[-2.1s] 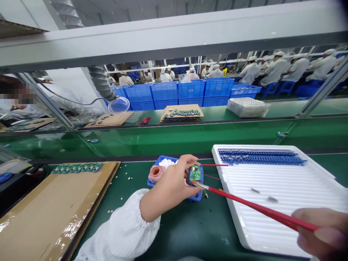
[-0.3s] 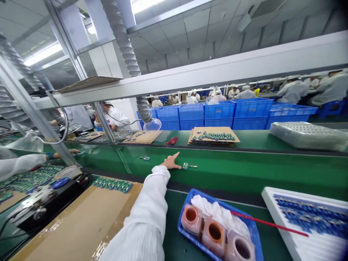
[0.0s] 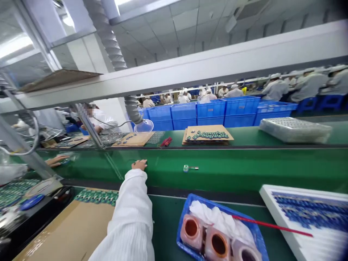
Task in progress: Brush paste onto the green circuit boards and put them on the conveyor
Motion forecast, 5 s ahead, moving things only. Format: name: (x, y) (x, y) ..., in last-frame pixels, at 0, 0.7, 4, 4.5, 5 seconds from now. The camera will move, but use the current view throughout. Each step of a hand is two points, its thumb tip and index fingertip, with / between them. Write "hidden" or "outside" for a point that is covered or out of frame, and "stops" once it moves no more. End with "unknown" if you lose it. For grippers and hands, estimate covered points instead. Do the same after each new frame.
green circuit board with wire: (141, 160) (154, 151) outside outside outside
pair of red paintbrushes: hidden (263, 233) hidden hidden outside
left hand: (149, 163)/(147, 160) (150, 143)/(155, 147) outside/(141, 255) outside/(160, 251) outside

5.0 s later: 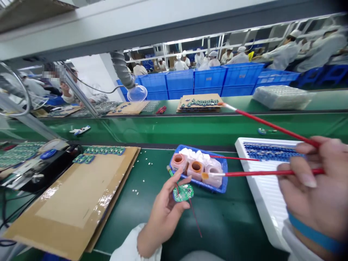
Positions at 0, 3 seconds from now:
pair of red paintbrushes: (277, 151) outside
left hand: (186, 201)/(180, 175) (187, 107)/(202, 95)
right hand: (314, 144)/(312, 146) outside/(318, 122)

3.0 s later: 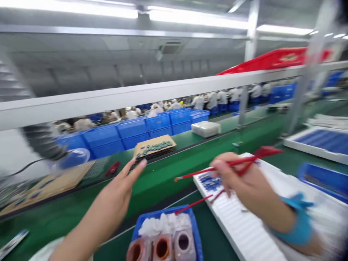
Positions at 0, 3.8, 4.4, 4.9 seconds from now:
pair of red paintbrushes: (228, 168) (214, 142) (251, 160) (235, 165)
left hand: (132, 183)/(145, 164) (241, 154)/(244, 161) (258, 166)/(259, 170) (237, 171)/(238, 174)

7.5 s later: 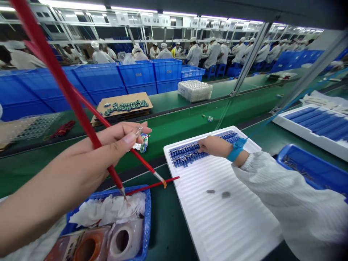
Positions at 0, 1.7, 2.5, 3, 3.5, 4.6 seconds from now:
pair of red paintbrushes: (95, 130) (130, 129) (134, 130) (132, 130) (132, 131) (164, 128)
left hand: (141, 136)/(146, 133) (161, 142)/(162, 151) (163, 143)/(163, 154) (160, 141)/(159, 155) (158, 144)/(158, 155) (188, 140)/(182, 153)
right hand: (200, 150)/(204, 149) (208, 147)/(210, 148) (204, 148)/(206, 146) (208, 147)/(208, 148) (204, 149)/(205, 149) (213, 133)/(211, 141)

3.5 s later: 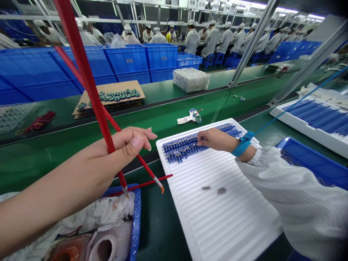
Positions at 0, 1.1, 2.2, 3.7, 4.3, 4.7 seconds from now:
pair of red paintbrushes: (106, 123) (150, 119) (243, 149) hidden (166, 116) (187, 125)
left hand: (142, 140)/(145, 153) (181, 135)/(174, 151) (247, 158)/(235, 169) unknown
right hand: (199, 143)/(200, 143) (209, 125)/(208, 135) (253, 169)/(242, 174) (205, 140)/(203, 143) (202, 142)/(200, 144) (208, 146)/(201, 138)

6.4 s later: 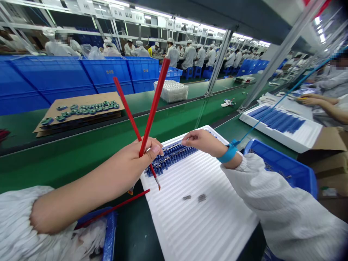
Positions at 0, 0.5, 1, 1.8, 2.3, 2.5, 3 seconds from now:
pair of red paintbrushes: hidden (167, 154) (179, 169) (176, 164) (168, 156) (172, 160) (160, 140)
small metal springs: hidden hidden hidden hidden (189, 158) (192, 159) (177, 147)
right hand: (182, 142)/(183, 144) (200, 194)/(184, 178) (201, 160)/(195, 157) (196, 165)/(181, 160) (201, 166)/(196, 154) (200, 165)/(196, 158) (196, 142)/(192, 142)

